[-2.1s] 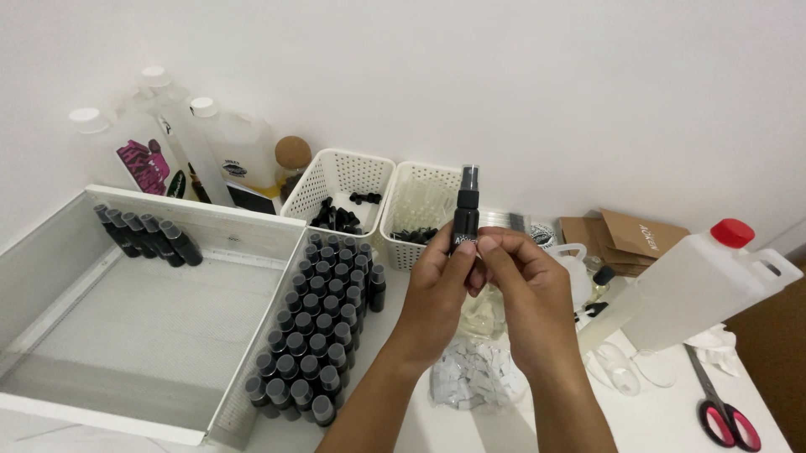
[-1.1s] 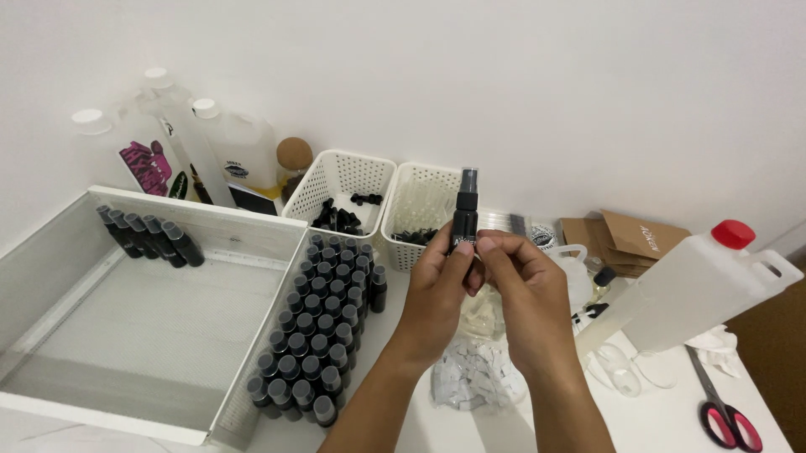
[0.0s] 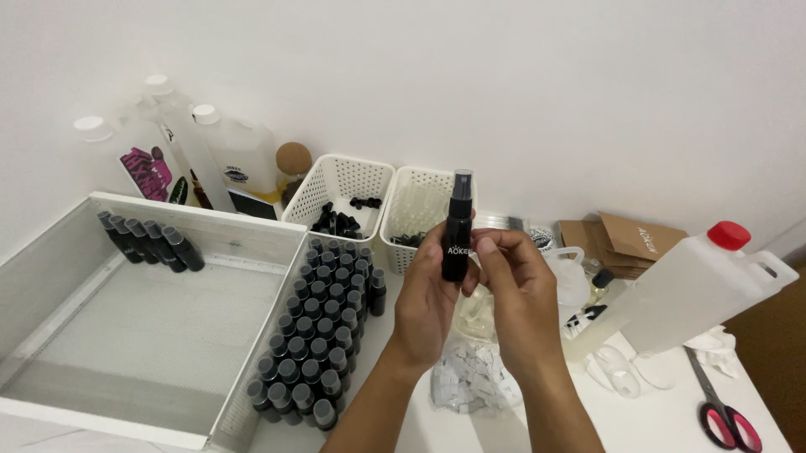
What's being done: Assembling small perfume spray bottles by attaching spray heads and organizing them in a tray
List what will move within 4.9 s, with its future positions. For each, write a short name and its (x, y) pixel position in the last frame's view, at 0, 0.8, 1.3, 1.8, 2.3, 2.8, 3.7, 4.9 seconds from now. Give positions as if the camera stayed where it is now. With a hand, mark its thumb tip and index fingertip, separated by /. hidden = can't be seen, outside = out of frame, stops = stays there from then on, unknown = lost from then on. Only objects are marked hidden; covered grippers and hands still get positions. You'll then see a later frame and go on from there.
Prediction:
small clear logo sticker: (458, 252) (450, 268) (456, 253) (460, 252) (460, 252) (461, 252) (456, 252) (462, 255)
left hand: (436, 245)/(475, 230) (431, 241)/(454, 221) (439, 256)/(470, 224) (461, 265)/(476, 226) (460, 263)/(480, 232) (463, 260)/(480, 235) (454, 257)/(469, 220) (453, 260)/(481, 228)
right hand: (484, 241)/(476, 248) (468, 268)/(459, 280) (473, 256)/(462, 261) (476, 254)/(465, 260) (476, 256)/(467, 263) (476, 254)/(469, 267) (497, 241)/(475, 242) (483, 255)/(480, 251)

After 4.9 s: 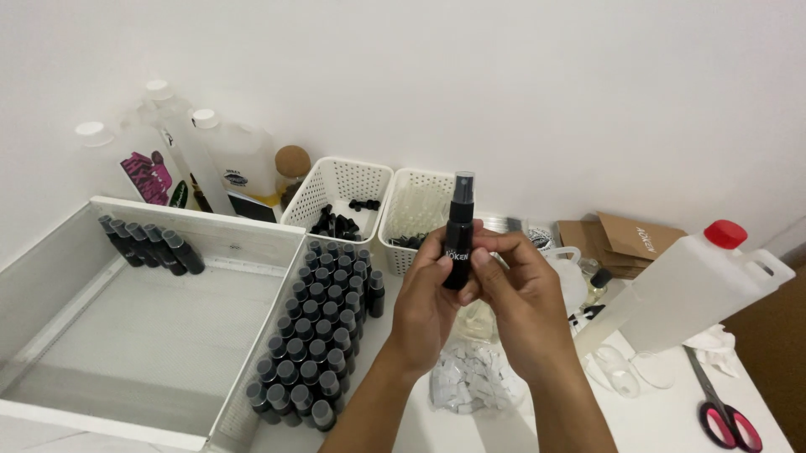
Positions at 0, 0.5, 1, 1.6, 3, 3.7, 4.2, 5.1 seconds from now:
black spray bottle: (458, 234) (460, 233) (459, 230) (475, 243) (476, 239) (470, 264) (231, 250) (203, 255)
small clear logo sticker: (458, 255) (459, 255) (455, 254) (469, 266) (477, 260) hidden hidden hidden
left hand: (449, 260)/(477, 229) (453, 260)/(478, 229) (447, 244)/(467, 213) (463, 253)/(481, 224) (464, 249)/(476, 220) (472, 263)/(454, 200) (229, 244)/(231, 224) (184, 251)/(192, 230)
right hand: (479, 255)/(476, 251) (472, 258)/(474, 252) (468, 257)/(468, 247) (481, 260)/(490, 255) (498, 239)/(490, 254) (477, 274)/(466, 239) (526, 267)/(505, 231) (557, 271)/(534, 235)

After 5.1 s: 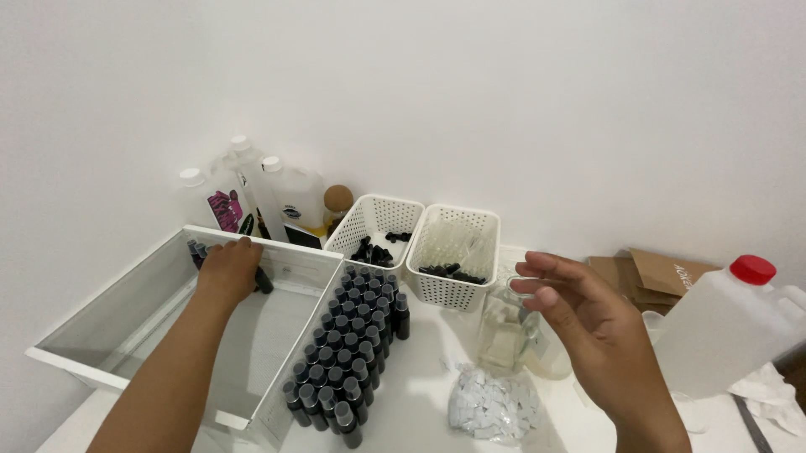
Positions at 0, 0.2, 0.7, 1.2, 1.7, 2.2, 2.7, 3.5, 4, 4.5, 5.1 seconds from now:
small clear logo sticker: hidden hidden hidden hidden hidden (530, 401) (493, 327) (465, 278) stops
left hand: (246, 273)/(254, 256) (244, 275)/(256, 261) (325, 271)/(327, 251) (462, 420)/(464, 404) (460, 419)/(462, 400) (457, 420)/(461, 400) (486, 343)/(488, 321) (454, 283)/(459, 279) (450, 292)/(464, 273) (444, 295)/(461, 276) (446, 302)/(463, 281)
right hand: (543, 293)/(527, 262) (545, 289)/(529, 262) (554, 289)/(544, 259) (530, 400)/(526, 416) (525, 417)/(529, 414) (549, 414)/(533, 404) (507, 331)/(503, 322) (472, 281)/(471, 280) (472, 285)/(473, 283) stops

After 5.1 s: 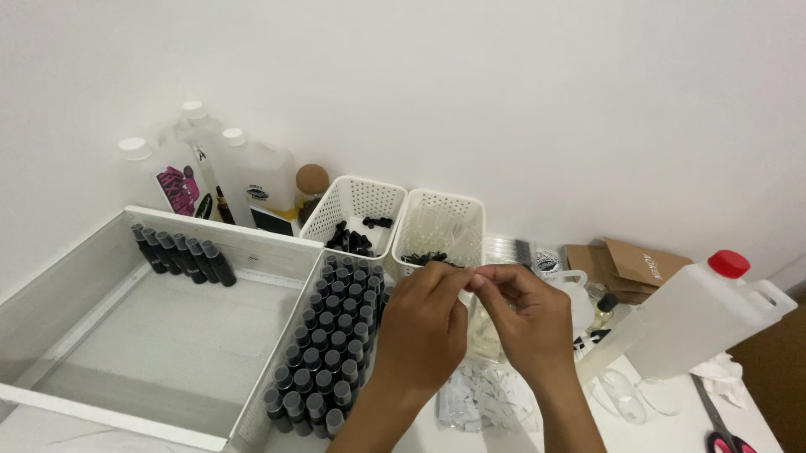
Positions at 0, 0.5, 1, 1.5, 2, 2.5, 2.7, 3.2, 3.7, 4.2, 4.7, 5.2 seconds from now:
small clear logo sticker: (470, 276) (466, 278) (466, 278) (464, 278) (464, 278) (470, 277) (467, 278) (468, 280) (457, 280) (438, 265) stops
left hand: (453, 297)/(472, 275) (452, 292)/(469, 275) (449, 296)/(469, 283) (456, 284)/(465, 275) (451, 285)/(467, 272) (450, 294)/(470, 274) (453, 288)/(468, 278) (463, 283)/(467, 279) (446, 278)/(446, 284) (431, 269)/(431, 279) (432, 268)/(434, 277) (424, 262)/(431, 268)
right hand: (474, 280)/(475, 277) (472, 282)/(470, 277) (469, 282)/(468, 278) (470, 285)/(466, 278) (471, 283)/(467, 275) (475, 281)/(471, 277) (472, 282)/(467, 276) (472, 285)/(468, 281) (467, 289)/(465, 293) (456, 341)/(452, 349) (458, 352)/(444, 348) (438, 306)/(431, 319)

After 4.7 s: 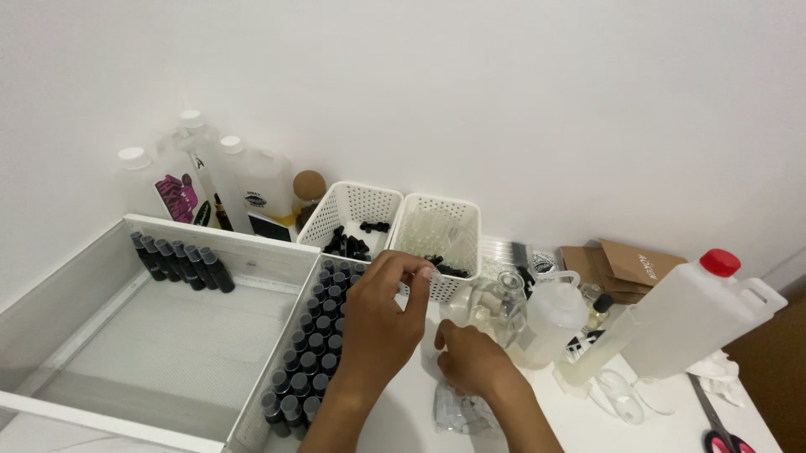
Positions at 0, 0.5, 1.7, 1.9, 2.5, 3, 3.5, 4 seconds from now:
black spray bottle: hidden hidden hidden hidden hidden (373, 283) (438, 279) (422, 255)
small clear logo sticker: (433, 268) (428, 266) (448, 290) (450, 288) (491, 263) (491, 262) (481, 246) (502, 244)
left hand: (425, 270)/(428, 279) (416, 265)/(425, 271) (436, 282)/(447, 285) (438, 283)/(448, 286) (402, 299)/(399, 281) (391, 315)/(400, 304) (412, 262)/(413, 239) (413, 264)/(431, 250)
right hand: (454, 355)/(441, 351) (433, 309)/(426, 321) (461, 293)/(458, 308) (468, 285)/(457, 300) (501, 262)/(493, 266) (501, 267)/(497, 263) (442, 300)/(489, 241) (471, 279)/(512, 239)

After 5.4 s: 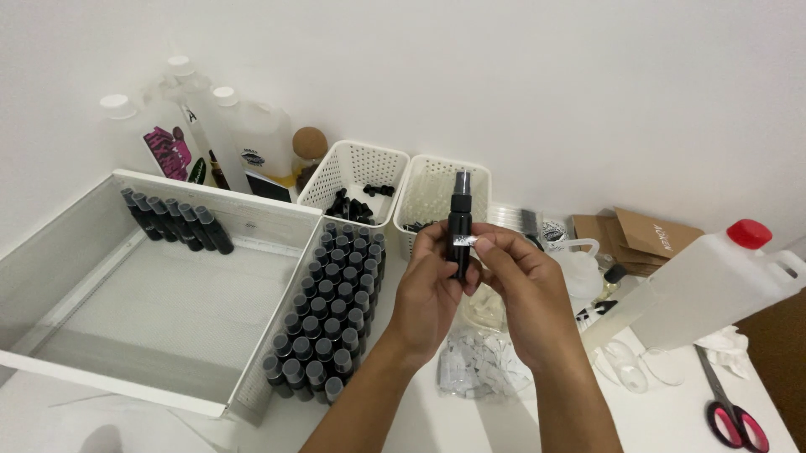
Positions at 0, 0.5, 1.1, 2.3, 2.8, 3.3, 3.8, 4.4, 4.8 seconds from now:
left hand: (454, 263)/(456, 228) (462, 260)/(461, 225) (460, 263)/(461, 226) (462, 251)/(462, 227) (461, 249)/(462, 226) (460, 250)/(462, 227) (458, 249)/(460, 225) (460, 242)/(469, 232) (452, 242)/(474, 229)
right hand: (481, 244)/(471, 249) (484, 239)/(471, 246) (482, 242)/(470, 249) (476, 246)/(467, 251) (478, 245)/(469, 250) (476, 247)/(467, 249) (476, 245)/(469, 249) (475, 245)/(476, 230) (485, 243)/(484, 236)

